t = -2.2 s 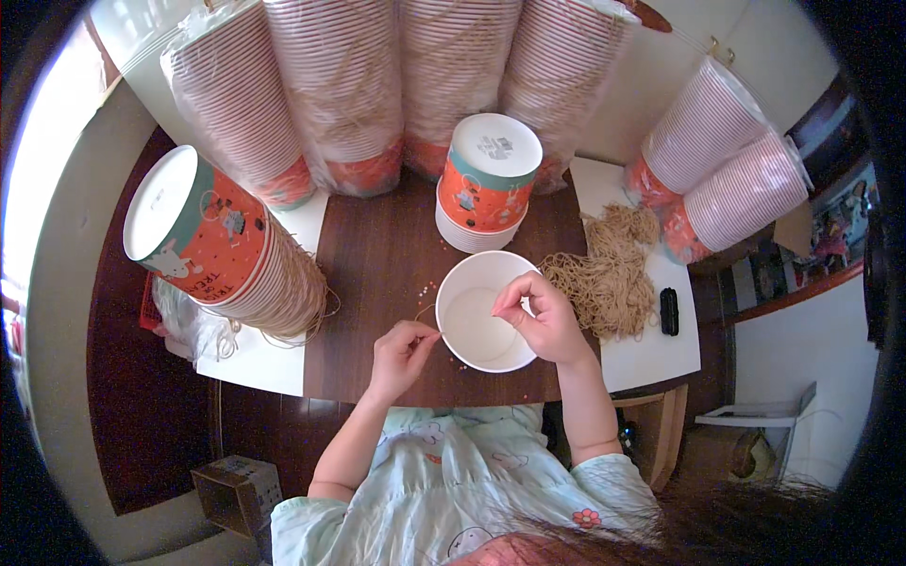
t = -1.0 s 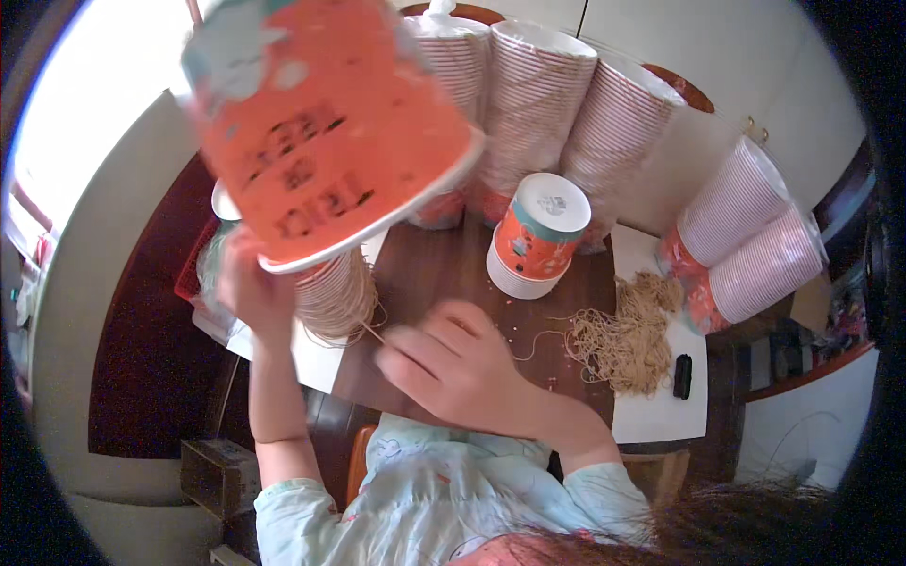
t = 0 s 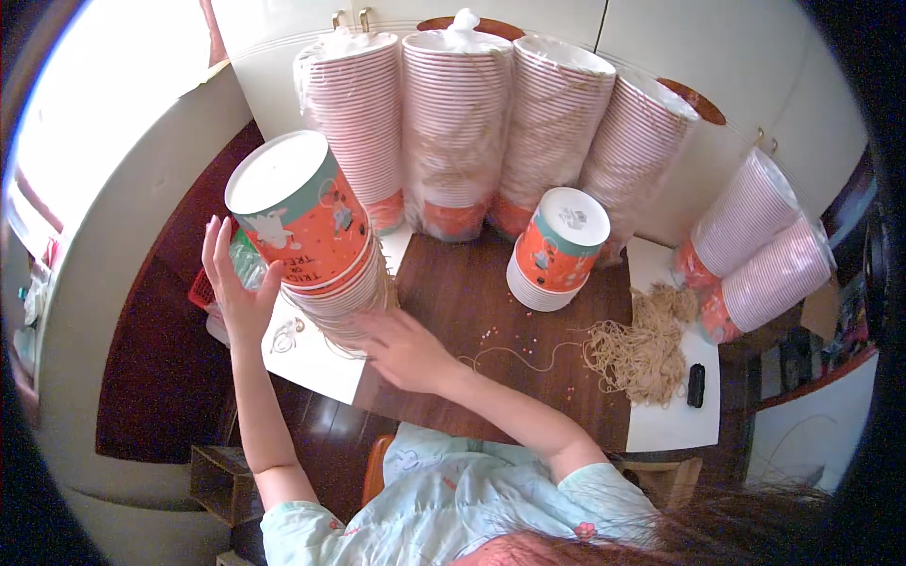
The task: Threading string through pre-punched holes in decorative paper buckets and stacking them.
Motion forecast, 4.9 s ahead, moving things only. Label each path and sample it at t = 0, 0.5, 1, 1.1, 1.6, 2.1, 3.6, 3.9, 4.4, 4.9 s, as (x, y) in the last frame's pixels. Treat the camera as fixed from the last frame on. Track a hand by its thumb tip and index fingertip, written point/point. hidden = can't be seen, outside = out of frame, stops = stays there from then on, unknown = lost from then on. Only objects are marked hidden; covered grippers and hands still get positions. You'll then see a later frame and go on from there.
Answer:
orange Halloween paper bucket: (297, 209) (313, 215) (345, 204) stops
orange Halloween paper bucket: (562, 239) (561, 238) (525, 259) (516, 262) (575, 217) (582, 269) (596, 277) stops
orange Halloween paper bucket: hidden hidden hidden hidden (504, 282) (516, 280) (526, 213) (520, 248) (524, 259) (524, 259)
orange Halloween paper bucket: hidden hidden hidden hidden hidden hidden (508, 315) (508, 312) (643, 207) (588, 224)
nested orange paper buckets: (544, 287) (544, 287) (502, 317) (492, 325) (479, 333) (482, 334) (493, 372) stops
left hand: (264, 253)/(229, 222) (296, 238)/(293, 200) (450, 325)/(434, 299) (454, 320)/(443, 304) (428, 306)/(431, 304) (429, 307)/(437, 311) (453, 360)/(439, 333) (429, 374)/(402, 340) (483, 245)/(458, 207) (532, 243)/(520, 207)
right hand: (378, 350)/(366, 335) (568, 260)/(578, 241) (552, 270)/(560, 263) (546, 276)/(554, 267) (635, 256)/(643, 253) (593, 287)/(597, 283) (511, 258)/(522, 241) (487, 297)/(531, 265) (517, 321)/(561, 296) (547, 315)/(591, 298)

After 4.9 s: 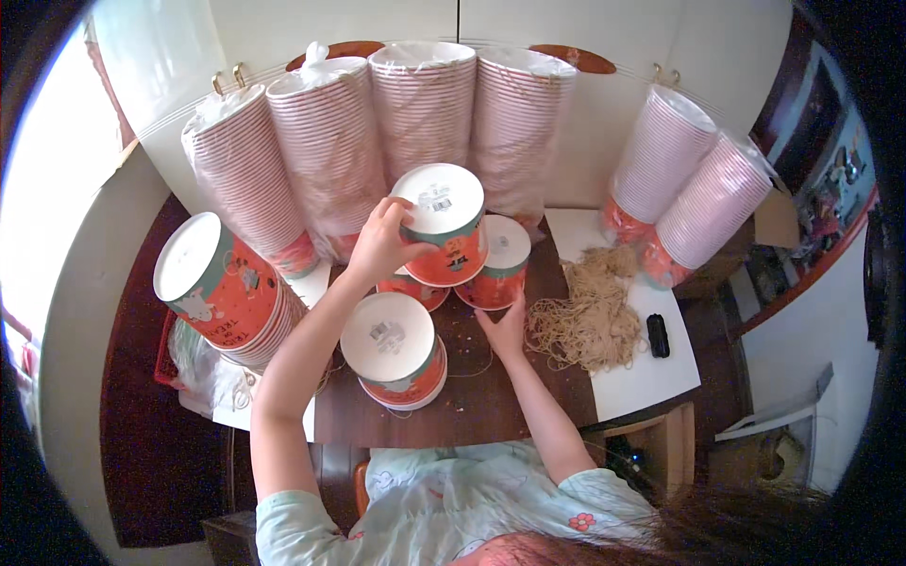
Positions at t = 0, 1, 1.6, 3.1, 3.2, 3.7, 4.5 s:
orange Halloween paper bucket: (495, 265) (521, 270) stops
orange Halloween paper bucket: (392, 347) (394, 345) (336, 301) (326, 274) (324, 275) (347, 279) (353, 292)
nested orange paper buckets: (403, 385) (399, 384) (419, 390) (431, 391) stops
left hand: (430, 248)/(409, 217) (386, 402)/(359, 334) (328, 388)/(259, 321) (347, 300)/(303, 276) (346, 299)/(302, 277) (350, 301)/(326, 283) (409, 420)/(388, 335)
right hand: (477, 311)/(519, 283) (413, 406)/(443, 332) (452, 420)/(472, 338) (447, 415)/(474, 340) (448, 415)/(476, 340) (456, 417)/(478, 342) (454, 421)/(473, 339)

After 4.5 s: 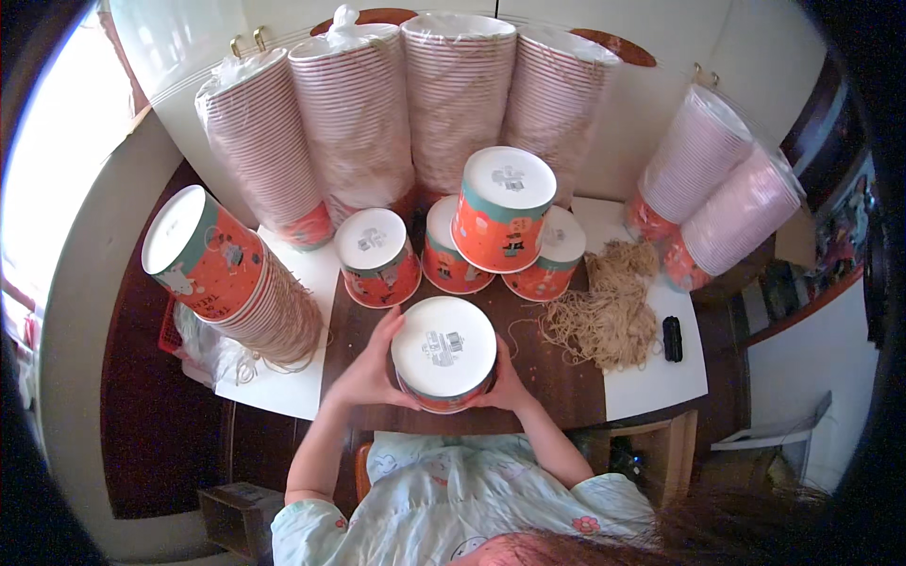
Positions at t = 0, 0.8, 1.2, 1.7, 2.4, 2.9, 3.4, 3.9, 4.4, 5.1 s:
orange Halloween paper bucket: (503, 209) (503, 209) (523, 209) (529, 215) stops
orange Halloween paper bucket: (444, 352) (378, 212) (411, 207) (411, 216) stops
orange Halloween paper bucket: hidden (434, 343) (434, 343) (434, 343) (385, 339) (447, 140) (473, 140) stops
orange Halloween paper bucket: hidden hidden hidden hidden (458, 373) (434, 365) (448, 350) (467, 333) (495, 336) (639, 204)
nested orange paper buckets: (444, 385) (436, 380) (436, 380) (436, 380) (452, 393) (433, 393) (434, 385) (440, 361) (448, 362) (441, 388)
left hand: (420, 408)/(405, 318) (388, 243)/(316, 191) (426, 229)/(365, 182) (399, 390)/(367, 288) (341, 366)/(338, 329) (458, 199)/(364, 128) (391, 282)/(360, 231) (415, 381)/(423, 364) (424, 389)/(431, 370) (407, 408)/(417, 393)
right hand: (465, 411)/(491, 327) (487, 308)/(550, 262) (510, 252)/(564, 215) (476, 393)/(505, 309) (465, 393)/(483, 331) (457, 419)/(487, 345) (448, 414)/(489, 341) (480, 395)/(502, 350) (501, 400)/(516, 352) (620, 225)/(669, 229)

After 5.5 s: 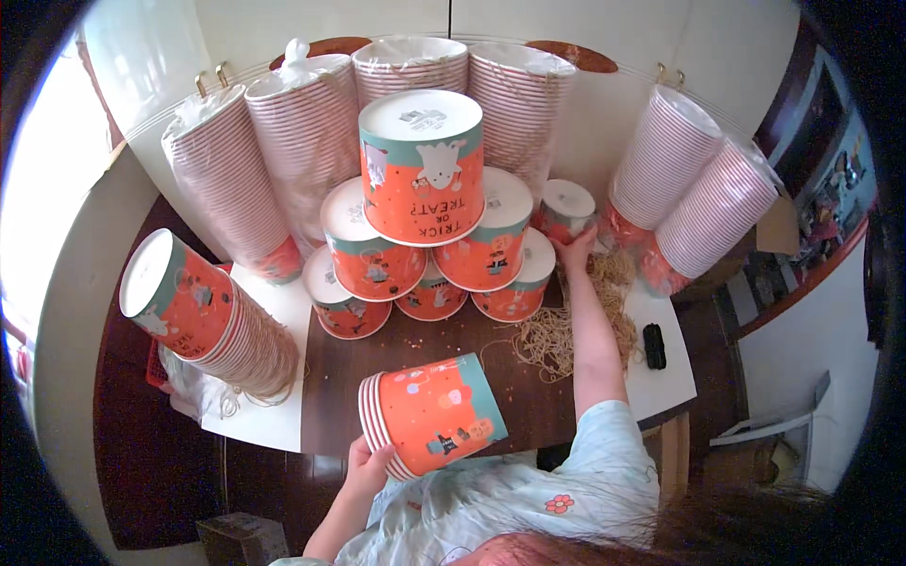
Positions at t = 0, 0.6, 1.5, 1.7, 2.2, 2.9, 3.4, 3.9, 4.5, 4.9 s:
orange Halloween paper bucket: (442, 412) (468, 370) (600, 266) (590, 218) (575, 210) (579, 249) stops
orange Halloween paper bucket: hidden hidden (447, 380) (446, 388) (444, 391) (451, 367) (590, 186) (574, 172) stops
orange Halloween paper bucket: hidden hidden hidden hidden hidden hidden (432, 384) (437, 389) (433, 394) (447, 398)
nested orange paper buckets: (418, 419) (444, 379) (423, 387) (422, 394) (421, 398) (404, 384) (407, 389) (410, 395) (400, 395) (370, 399)
left hand: (389, 443)/(394, 426) (415, 411)/(423, 390) (391, 419)/(394, 399) (391, 421)/(394, 403) (394, 421)/(397, 404) (394, 415)/(390, 388) (381, 421)/(380, 392) (384, 419)/(389, 392) (376, 415)/(387, 400) (350, 412)/(366, 416)
right hand: (555, 231)/(596, 221) (531, 397)/(518, 300) (636, 294)/(662, 230) (603, 222)/(628, 172) (580, 175)/(602, 157) (503, 403)/(502, 305) (644, 207)/(654, 136) (584, 145)/(619, 99) (480, 434)/(489, 338) (501, 427)/(501, 341)

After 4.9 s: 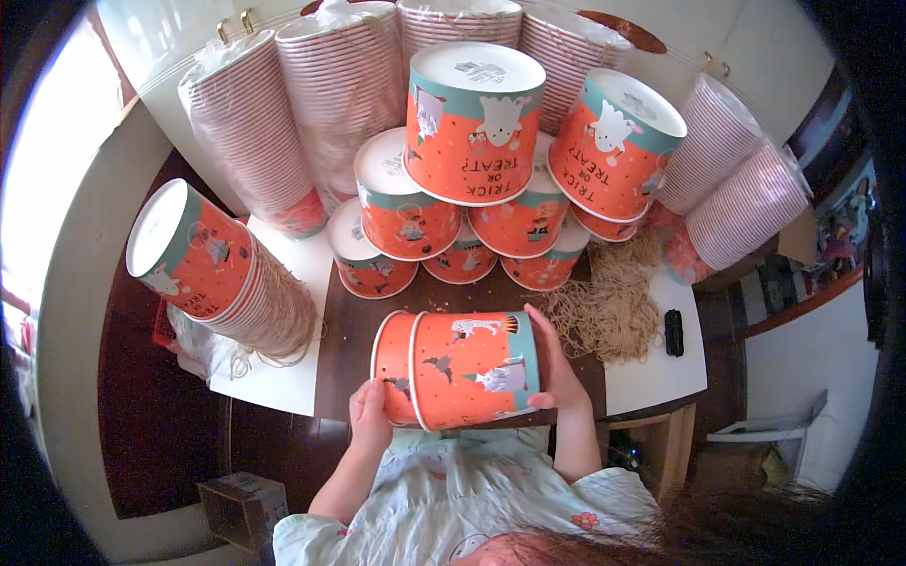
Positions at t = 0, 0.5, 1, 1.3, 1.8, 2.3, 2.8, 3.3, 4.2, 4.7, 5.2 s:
orange Halloween paper bucket: (476, 369) (560, 365) (461, 432) (377, 420) (388, 412) (472, 334) (479, 324) (484, 335) (500, 306) (492, 308) (490, 308)
nested orange paper buckets: (396, 368) (342, 324) (332, 316) stops
piece of twine: hidden (447, 365) (447, 365) (487, 349) (502, 344) (566, 365) (504, 398) (487, 400) (487, 369) stops
left hand: (371, 379)/(388, 384) (364, 385)/(353, 386) (408, 413)/(407, 389) (322, 420)/(326, 405) (328, 424)/(328, 390) (415, 360)/(407, 326) (418, 355)/(409, 322) (432, 350)/(424, 319) (486, 371)/(486, 363) stops
right hand: (530, 403)/(532, 312) (564, 385)/(529, 351) (515, 388)/(485, 387) (465, 370)/(460, 365) (455, 372)/(456, 368) (572, 368)/(566, 363) (520, 398)/(521, 394) (503, 403)/(506, 403) (498, 368)/(505, 363) (501, 361)/(508, 355) (497, 359)/(506, 354)

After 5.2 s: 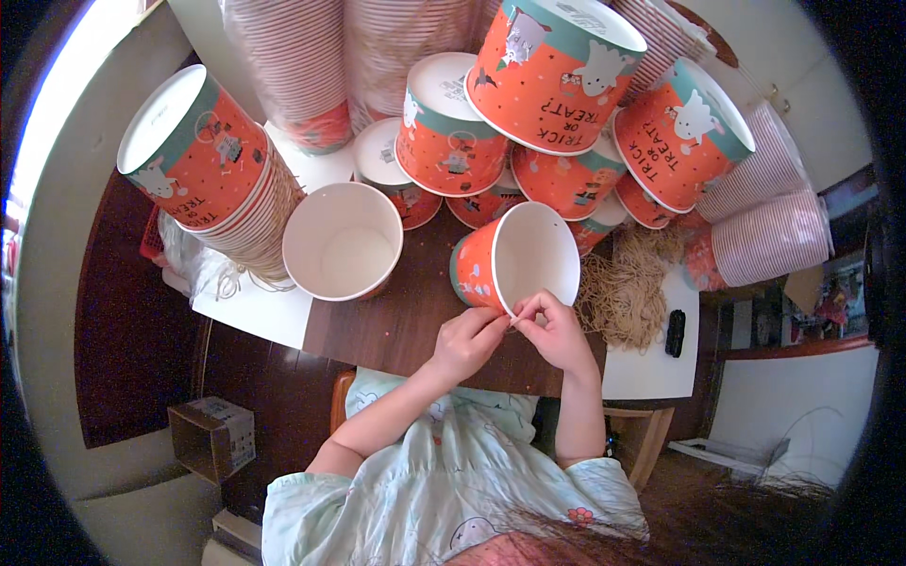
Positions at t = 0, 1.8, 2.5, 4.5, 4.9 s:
orange Halloween paper bucket: (517, 263) (504, 295) (508, 291) (498, 309) (503, 309)
piece of twine: (512, 324) (485, 360) (512, 344) (441, 337) (456, 351)
left hand: (499, 328)/(503, 318) (451, 303)/(443, 316) (468, 359)/(458, 355) (437, 322)/(430, 319) (439, 338)/(436, 327)
right hand: (514, 319)/(524, 315) (502, 360)/(503, 354) (508, 321)/(508, 317) (454, 341)/(455, 329) (455, 337)/(458, 327)

